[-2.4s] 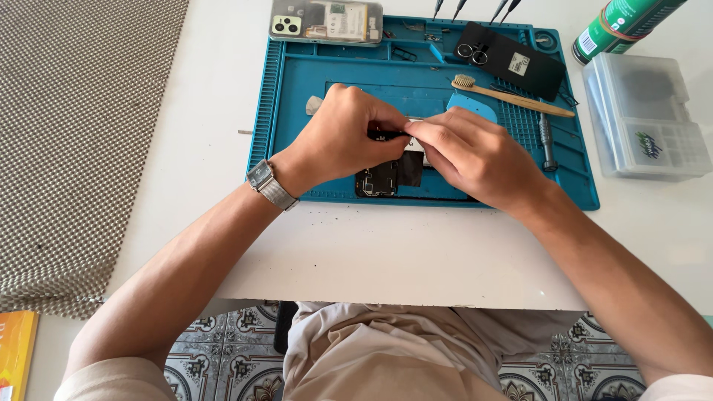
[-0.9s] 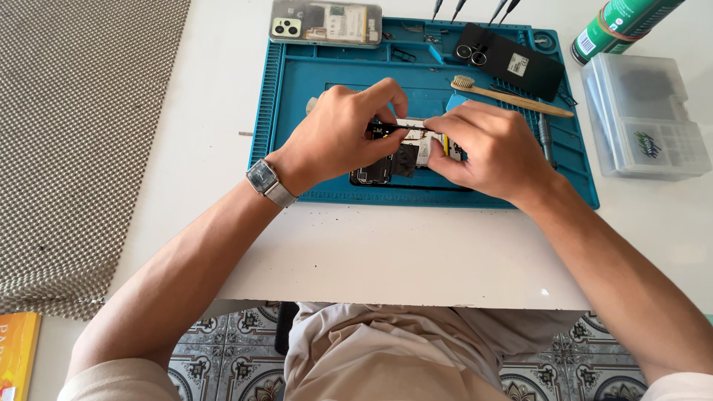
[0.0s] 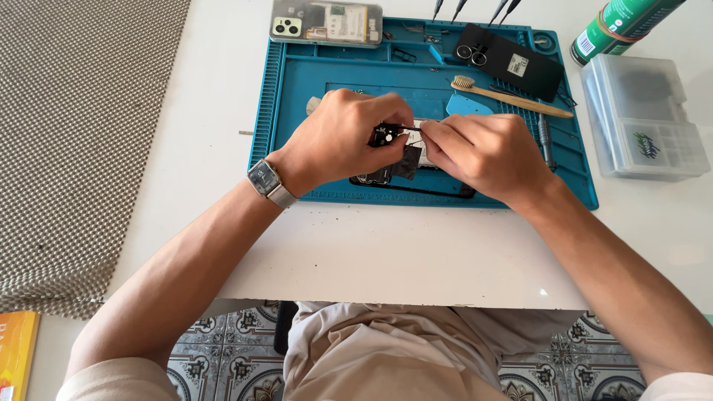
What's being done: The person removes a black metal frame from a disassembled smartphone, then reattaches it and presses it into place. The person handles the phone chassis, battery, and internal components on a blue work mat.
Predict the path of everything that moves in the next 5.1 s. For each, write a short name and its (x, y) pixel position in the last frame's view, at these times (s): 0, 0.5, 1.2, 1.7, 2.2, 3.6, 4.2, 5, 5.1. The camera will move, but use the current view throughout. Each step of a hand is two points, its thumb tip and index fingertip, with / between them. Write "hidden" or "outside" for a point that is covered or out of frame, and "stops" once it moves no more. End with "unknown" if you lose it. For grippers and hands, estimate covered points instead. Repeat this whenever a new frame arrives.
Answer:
black metal phone frame: (410, 159) (413, 160) (412, 159) (410, 159) (410, 160) (416, 149) (419, 147) (413, 152) (412, 151)
left hand: (405, 136)/(403, 122) (402, 133)/(403, 112) (402, 134)/(403, 118) (405, 131)/(402, 120) (406, 135)/(405, 124) (393, 129)/(417, 93) (404, 128)/(417, 87) (418, 132)/(407, 118) (415, 137)/(407, 122)
right hand: (426, 140)/(429, 126) (432, 138)/(429, 128) (430, 136)/(426, 125) (428, 137)/(425, 122) (427, 137)/(425, 127) (441, 133)/(439, 121) (440, 125)/(441, 119) (434, 132)/(437, 123) (433, 135)/(436, 126)

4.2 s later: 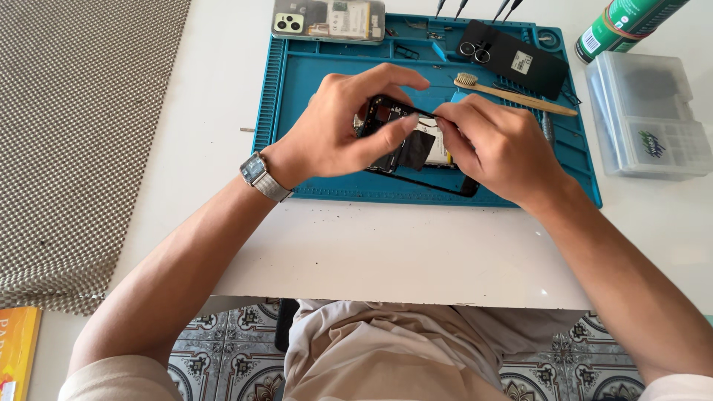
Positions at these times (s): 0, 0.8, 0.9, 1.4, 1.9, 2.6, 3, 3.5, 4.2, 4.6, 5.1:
black metal phone frame: (420, 146) (414, 151) (413, 149) (419, 139) (424, 134) (423, 99) (427, 85) (424, 89) (415, 104) (407, 116) (404, 124)
left hand: (405, 126)/(418, 85) (419, 130)/(408, 117) (416, 135)/(408, 120) (401, 130)/(409, 123) (408, 139)/(411, 131) (400, 135)/(408, 129) (393, 118)/(410, 90) (388, 120)/(396, 48) (386, 139)/(392, 69) (369, 153)/(374, 82) (367, 156)/(369, 87)
right hand: (442, 124)/(442, 118) (436, 131)/(439, 121) (434, 134)/(437, 124) (430, 175)/(423, 118) (448, 137)/(408, 125) (433, 139)/(440, 80) (430, 133)/(447, 88) (435, 128)/(447, 114) (427, 137)/(435, 125) (414, 152)/(420, 129) (408, 161)/(407, 135)

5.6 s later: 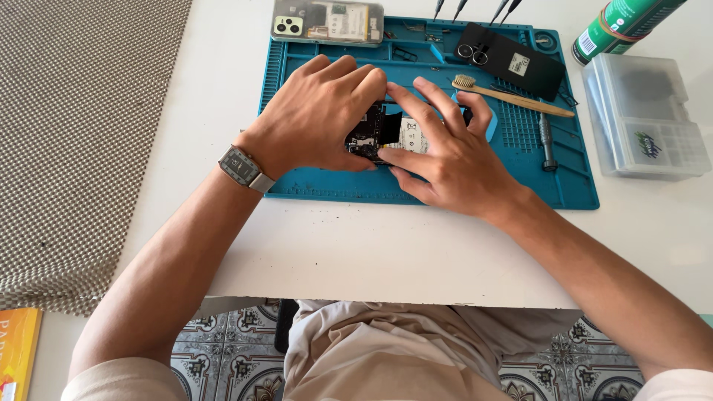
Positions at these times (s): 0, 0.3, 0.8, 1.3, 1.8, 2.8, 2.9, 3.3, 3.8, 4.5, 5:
right hand: (396, 175)/(387, 160) (395, 173)/(392, 161) (396, 174)/(396, 159) (393, 173)/(394, 156) (391, 171)/(388, 157) (393, 161)/(396, 150) (395, 159)/(396, 151) (401, 169)/(395, 157) (400, 172)/(392, 157) (391, 181)/(388, 161) (390, 181)/(389, 160)

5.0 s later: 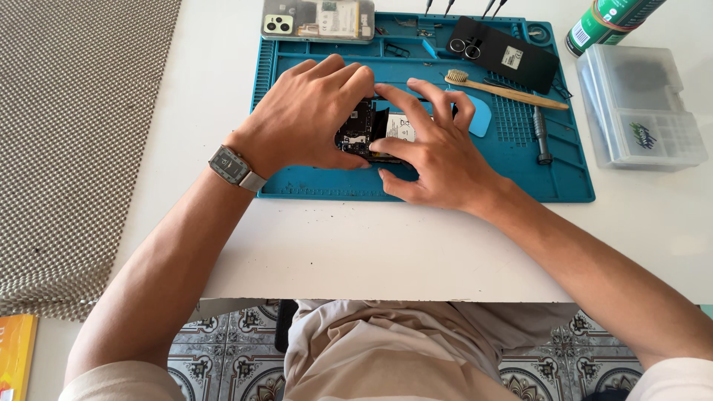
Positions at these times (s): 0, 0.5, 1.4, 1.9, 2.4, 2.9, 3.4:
right hand: (381, 178)/(380, 157) (380, 183)/(380, 159) (375, 182)/(378, 158) (377, 179)/(380, 159) (365, 184)/(378, 158) (362, 191)/(379, 159) (397, 177)/(396, 159)

